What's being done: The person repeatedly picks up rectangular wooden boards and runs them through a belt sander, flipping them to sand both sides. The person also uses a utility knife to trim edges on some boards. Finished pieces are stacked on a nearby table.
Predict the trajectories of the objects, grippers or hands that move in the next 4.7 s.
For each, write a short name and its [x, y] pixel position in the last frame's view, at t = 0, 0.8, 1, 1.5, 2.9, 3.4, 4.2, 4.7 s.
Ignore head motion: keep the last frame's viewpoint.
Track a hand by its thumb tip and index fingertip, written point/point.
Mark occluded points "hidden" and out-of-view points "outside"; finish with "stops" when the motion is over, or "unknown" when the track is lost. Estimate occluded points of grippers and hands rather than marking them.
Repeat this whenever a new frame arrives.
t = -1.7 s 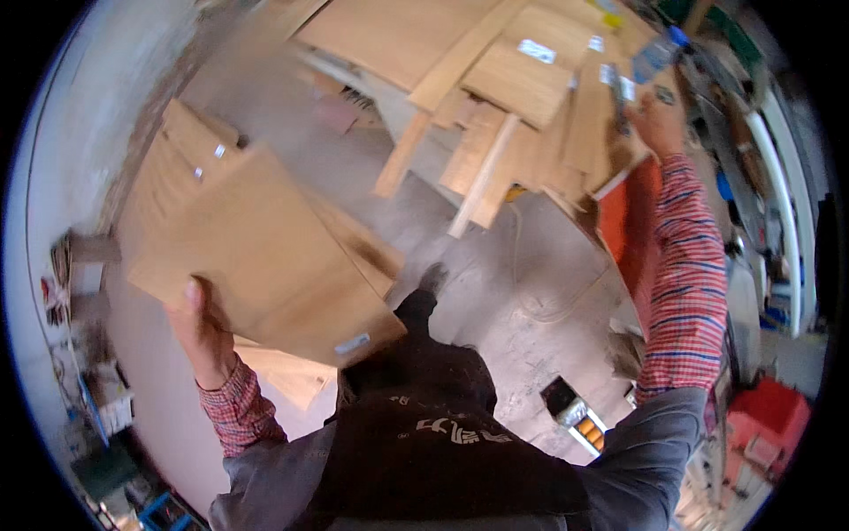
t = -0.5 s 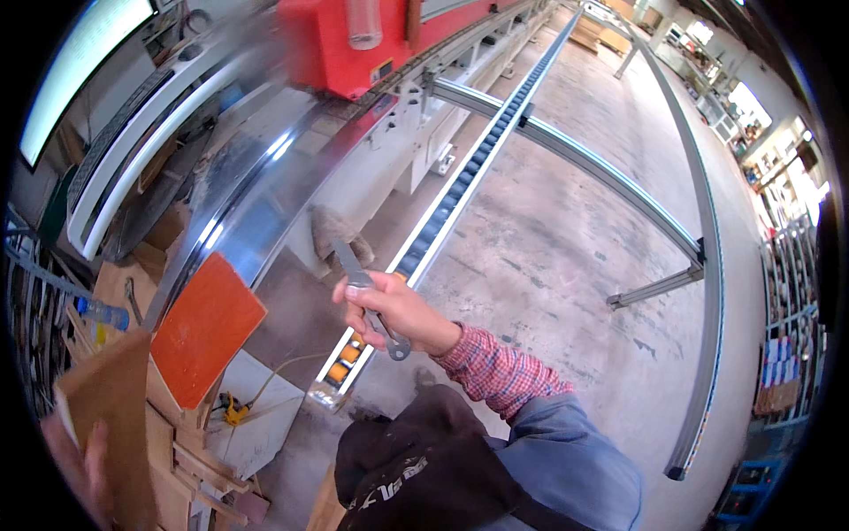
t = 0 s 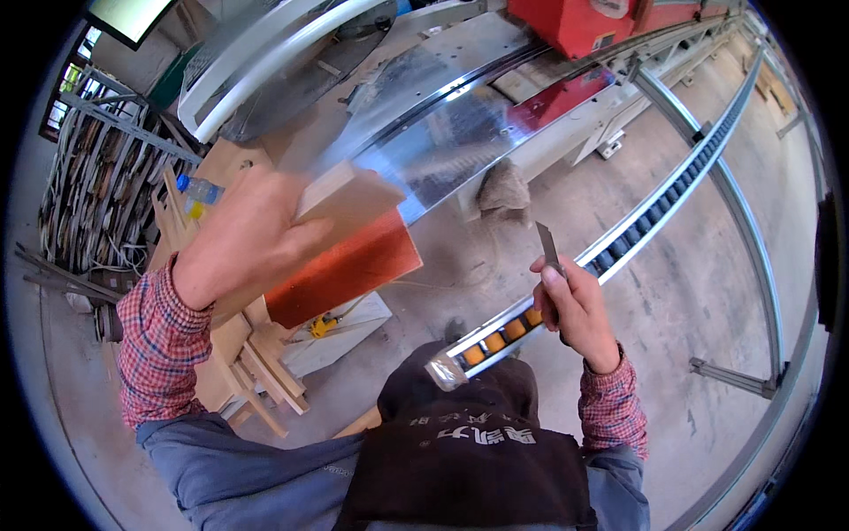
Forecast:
wide light wooden board with label: [325, 219] [368, 216] [378, 265] [413, 398] [518, 454] [525, 455] [537, 450] [536, 448]
metal utility knife: [552, 259] [492, 246] [497, 245] [508, 285] [600, 433] [582, 477] [573, 479] [573, 478]
left hand: [323, 229]/[306, 209] [353, 230]/[336, 223] [354, 285]/[339, 272] [379, 412]/[370, 379] [556, 410]/[546, 425] [559, 408]/[542, 419] [558, 396]/[536, 395] [554, 393]/[532, 396]
right hand: [549, 272]/[537, 281] [493, 255]/[492, 257] [488, 261]/[488, 268] [496, 293]/[496, 298] [597, 446]/[600, 430] [583, 490]/[591, 473] [579, 494]/[589, 486] [576, 492]/[589, 486]

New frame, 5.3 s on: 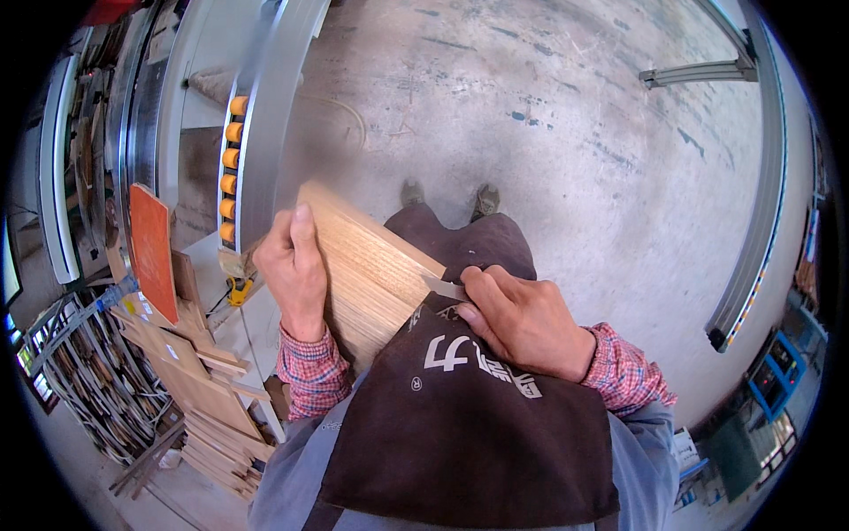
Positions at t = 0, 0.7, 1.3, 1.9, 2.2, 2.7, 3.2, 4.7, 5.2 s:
wide light wooden board with label: [367, 279] [365, 282] [367, 283] [373, 285] [390, 279] [408, 276] [422, 283] [380, 272] [309, 299]
metal utility knife: [452, 291] [451, 293] [451, 291] [451, 301] [470, 293] [469, 277] hidden [378, 317] [282, 293]
thin strip of edge banding: hidden hidden hidden hidden hidden [431, 244] [470, 247] hidden hidden
left hand: [300, 209]/[303, 232] [298, 211]/[302, 229] [300, 212]/[304, 233] [314, 213]/[315, 239] [347, 205]/[338, 233] [377, 203]/[374, 230] [398, 206]/[400, 229] [347, 207]/[368, 224] [244, 268]/[259, 271]
right hand: [461, 312]/[478, 295] [459, 314]/[475, 294] [460, 315]/[474, 294] [465, 315]/[478, 302] [476, 301]/[486, 292] [467, 284]/[477, 272] [454, 235]/[462, 226] [432, 301]/[437, 290] [355, 313]/[356, 281]

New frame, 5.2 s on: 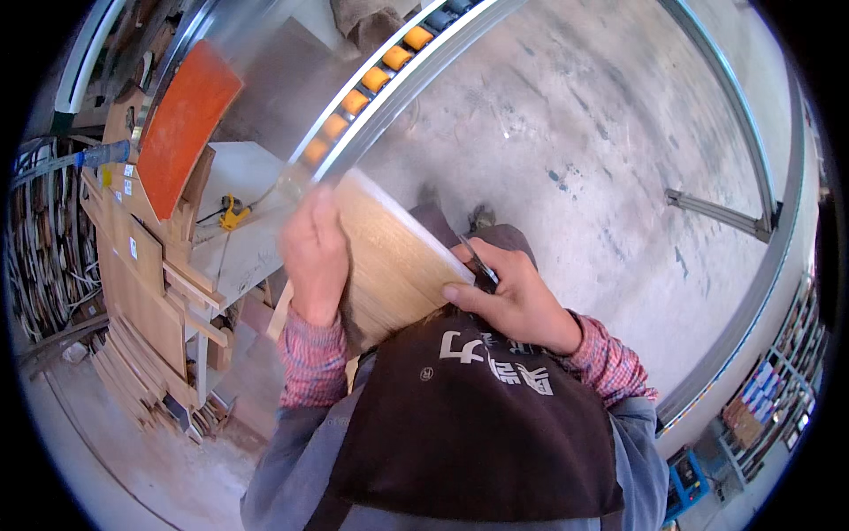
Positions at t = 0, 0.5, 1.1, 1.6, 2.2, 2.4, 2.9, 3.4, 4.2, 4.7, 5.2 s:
wide light wooden board with label: [391, 265] [406, 356] [421, 356] [429, 376] [302, 366] [281, 384] [270, 386] [161, 351] [221, 81] [348, 32] outside
metal utility knife: [480, 262] [515, 250] [463, 270] [459, 238] [149, 211] [134, 168] [178, 111] [137, 136] stops
left hand: [322, 195]/[327, 206] [420, 292]/[440, 310] [416, 279]/[445, 306] [412, 297]/[437, 315] [271, 329]/[294, 333] [256, 353]/[277, 358] [253, 338]/[270, 333] [130, 288]/[145, 274] [101, 49]/[130, 22] [250, 16]/[274, 4] [199, 154]/[212, 144]
right hand: [449, 300]/[453, 269] [490, 274]/[479, 249] [491, 262]/[500, 253] [475, 246]/[480, 238] [155, 220]/[158, 209] [138, 178]/[139, 169] [157, 115]/[158, 103] [180, 276]/[184, 265] [204, 64]/[188, 115] outside/[356, 5] outside

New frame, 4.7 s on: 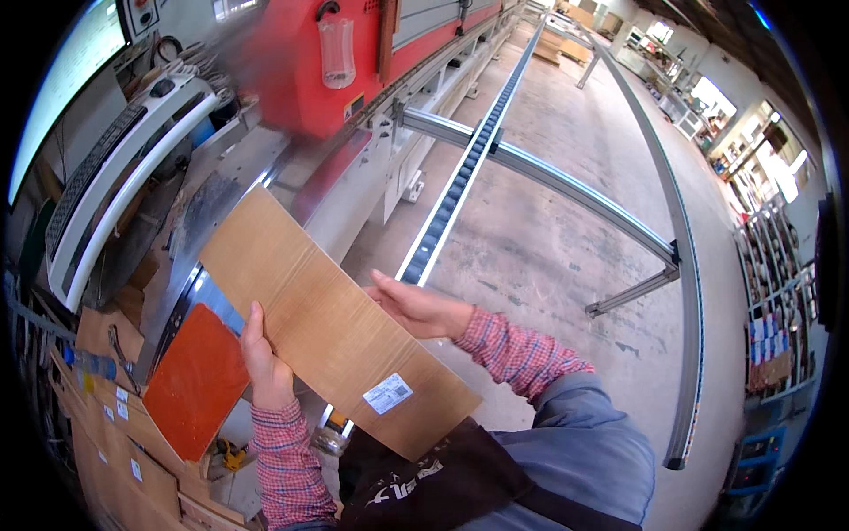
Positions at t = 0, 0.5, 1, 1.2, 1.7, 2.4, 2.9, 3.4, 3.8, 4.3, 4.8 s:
wide light wooden board with label: [332, 323] [364, 276] [344, 262] [344, 261] [335, 246] stops
red-orange board: [196, 381] [196, 381] [201, 387] [219, 397] [279, 326] [272, 314] [264, 305] stops
left hand: [250, 300]/[262, 287] [233, 413]/[236, 403] [217, 420]/[218, 408] [237, 444]/[231, 433] [252, 369]/[264, 358] [261, 352]/[267, 349] [255, 343]/[262, 339] [254, 342]/[258, 336] [256, 344]/[260, 339] [251, 338]/[257, 332] [253, 344]/[259, 340]
right hand: [360, 277]/[333, 302] [363, 236]/[360, 243] [362, 237]/[363, 243] [365, 241]/[368, 250] [353, 225]/[356, 237] stops

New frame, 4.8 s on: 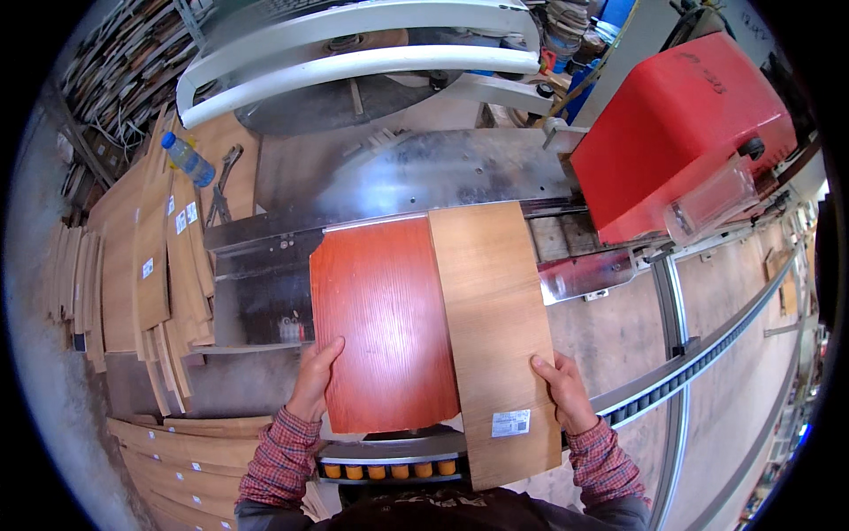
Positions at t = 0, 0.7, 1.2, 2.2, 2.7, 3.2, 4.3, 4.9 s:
wide light wooden board with label: [497, 341] [494, 327] [487, 329] [518, 323] [525, 328] [524, 325] [561, 312] [639, 310]
red-orange board: [383, 325] [386, 325] [386, 324] [412, 322] [417, 327] [413, 319] [447, 311] [539, 305]
left hand: [340, 341]/[350, 332] [346, 349]/[355, 340] [348, 349]/[359, 337] [373, 343]/[384, 333] [379, 352]/[386, 341] [378, 344]/[387, 332] [412, 334]/[416, 323] [519, 302]/[516, 296]
right hand: [534, 359]/[524, 353] [538, 362]/[528, 357] [539, 359]/[532, 355] [562, 351]/[552, 350] [566, 348]/[556, 348] [564, 351]/[555, 350] [593, 337]/[579, 338] [650, 305]/[635, 311]

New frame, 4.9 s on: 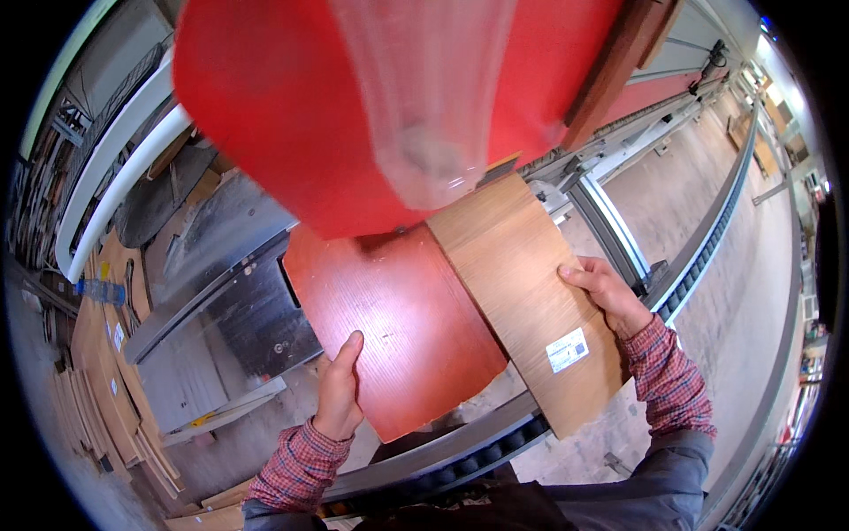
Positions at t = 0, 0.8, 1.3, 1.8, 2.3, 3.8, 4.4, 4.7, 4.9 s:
wide light wooden board with label: [528, 299] [643, 203] [711, 202] hidden hidden hidden hidden hidden hidden
red-orange board: [394, 323] [556, 227] [593, 277] [417, 442] [305, 457] outside outside [242, 504] [244, 467]
left hand: [357, 335]/[366, 319] [527, 214]/[522, 208] [569, 278]/[573, 270] [405, 464]/[412, 434] [332, 485]/[330, 470] outside outside outside/[235, 513] [234, 501]/[229, 475]
right hand: [562, 269]/[550, 275] [651, 186]/[655, 181] [700, 324]/[699, 312] [567, 356]/[553, 346] [386, 391]/[376, 387] [318, 509]/[332, 515] [415, 514]/[362, 507] [430, 488]/[375, 477] [425, 466]/[398, 457]

